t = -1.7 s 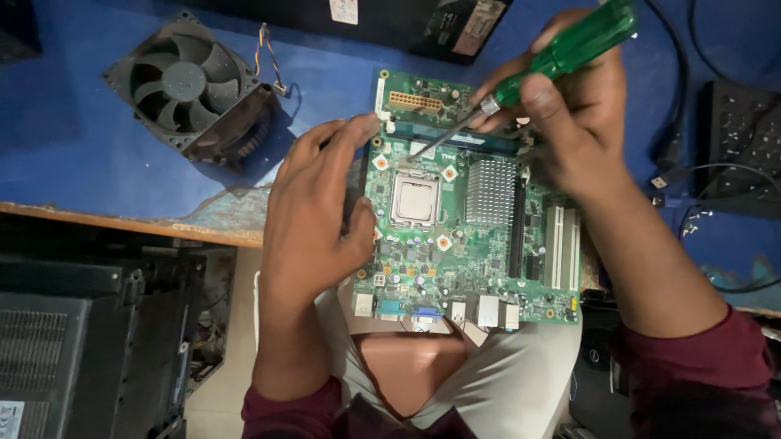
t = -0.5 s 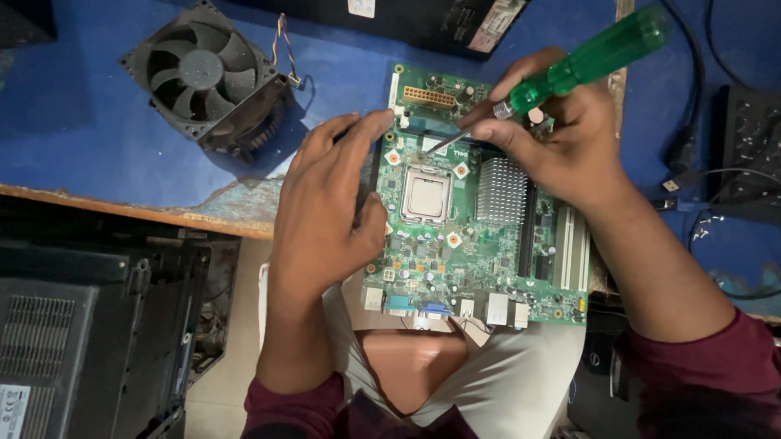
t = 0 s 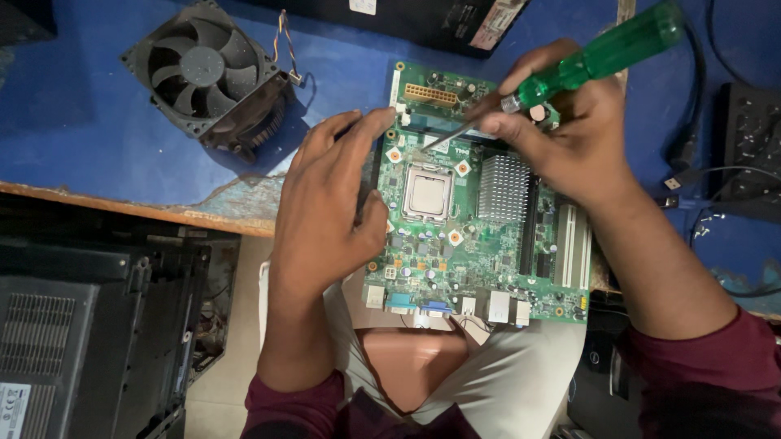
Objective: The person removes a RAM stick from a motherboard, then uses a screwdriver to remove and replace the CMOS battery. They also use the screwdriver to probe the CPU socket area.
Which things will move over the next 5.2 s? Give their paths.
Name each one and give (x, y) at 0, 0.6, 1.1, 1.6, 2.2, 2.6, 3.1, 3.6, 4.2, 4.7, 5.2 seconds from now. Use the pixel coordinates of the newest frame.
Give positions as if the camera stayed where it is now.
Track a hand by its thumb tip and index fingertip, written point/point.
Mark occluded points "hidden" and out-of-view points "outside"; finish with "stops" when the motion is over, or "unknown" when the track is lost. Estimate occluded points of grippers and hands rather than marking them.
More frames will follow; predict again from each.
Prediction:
green-handled screwdriver: (549, 82) (544, 82) (548, 83) (540, 130) (515, 177) (511, 174) (518, 162) (536, 145) (568, 114) (557, 108) (556, 113)
left hand: (364, 198)/(382, 111) (364, 199)/(380, 112) (364, 202)/(380, 112) (343, 191)/(362, 118) (340, 187)/(356, 120) (340, 188)/(356, 122) (341, 188)/(357, 124) (341, 190)/(365, 125) (344, 188)/(372, 131) stops
right hand: (487, 117)/(510, 96) (485, 118)/(509, 96) (483, 119)/(511, 96) (478, 158)/(500, 131) (458, 199)/(464, 180) (454, 193)/(462, 174) (460, 180)/(471, 161) (480, 167)/(495, 141) (500, 132)/(527, 112) (490, 130)/(517, 115) (489, 135)/(517, 117)

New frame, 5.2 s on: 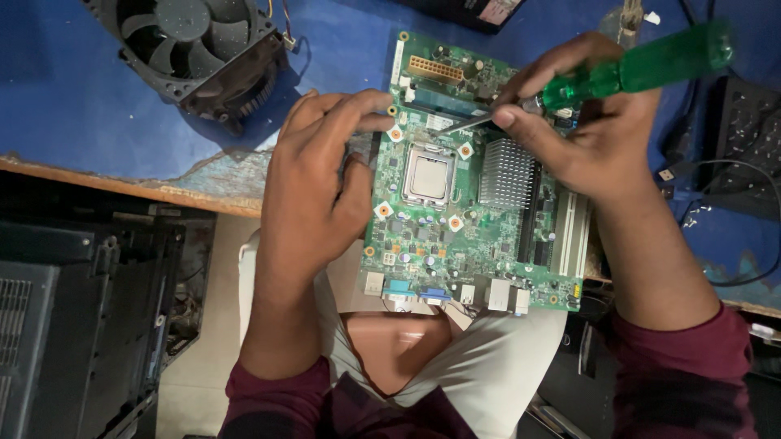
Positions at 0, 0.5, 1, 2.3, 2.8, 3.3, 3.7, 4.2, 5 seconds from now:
green-handled screwdriver: (578, 85) (597, 79) (563, 113) (557, 120) (555, 122) (548, 126) (547, 127) (556, 119) (553, 121)
right hand: (503, 106)/(536, 88) (522, 109)/(556, 87) (506, 159)/(523, 131) (502, 163)/(521, 142) (498, 169)/(516, 145) (493, 169)/(510, 143) (493, 174)/(512, 147) (501, 162)/(523, 142) (498, 164)/(523, 139)

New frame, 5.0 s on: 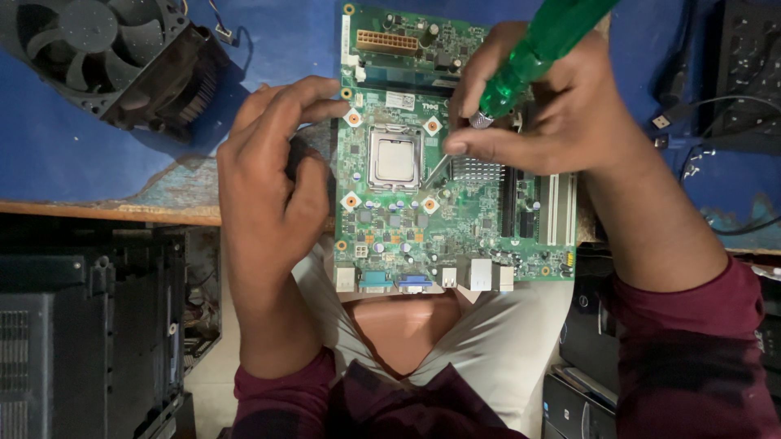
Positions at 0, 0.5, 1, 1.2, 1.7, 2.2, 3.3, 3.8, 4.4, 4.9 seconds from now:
green-handled screwdriver: (508, 83) (512, 86) (518, 93) (524, 100) (545, 141) (539, 141) (534, 127) (523, 116) (524, 110) (512, 120)
right hand: (456, 139)/(476, 108) (455, 136)/(475, 107) (459, 147)/(478, 115) (459, 150)/(480, 120) (473, 187)/(485, 178) (466, 188)/(479, 175) (461, 182)/(479, 165) (464, 165)/(486, 149) (467, 167)/(488, 119) (479, 178)/(474, 136)

